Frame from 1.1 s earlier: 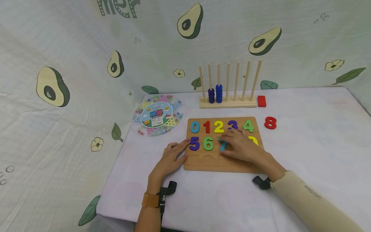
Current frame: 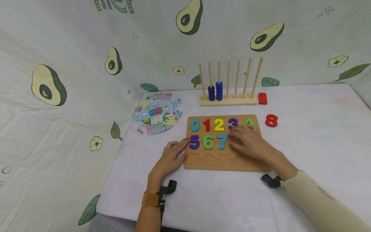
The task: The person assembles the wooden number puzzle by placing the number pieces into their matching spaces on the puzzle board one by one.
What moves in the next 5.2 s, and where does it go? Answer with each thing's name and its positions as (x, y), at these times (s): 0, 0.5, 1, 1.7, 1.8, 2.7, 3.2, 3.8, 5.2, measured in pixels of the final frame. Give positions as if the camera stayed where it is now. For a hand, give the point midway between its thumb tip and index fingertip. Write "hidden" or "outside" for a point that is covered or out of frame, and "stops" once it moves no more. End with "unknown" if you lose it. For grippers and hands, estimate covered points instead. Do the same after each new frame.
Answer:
red number 8 piece: (271, 121) (271, 121) (271, 121) (271, 121) (271, 121) (272, 125) (269, 127) (265, 130) (252, 139)
right hand: (231, 142) (253, 134) (265, 129) (271, 122) (271, 122) (273, 126) (271, 128) (266, 133) (253, 141)

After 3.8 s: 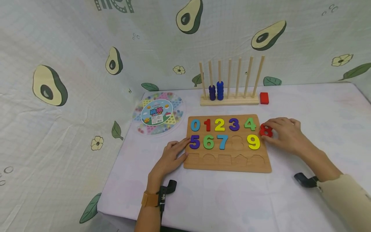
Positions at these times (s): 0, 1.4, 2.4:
red number 8 piece: (266, 131) (253, 140) (242, 143)
right hand: (267, 133) (254, 142) (242, 145)

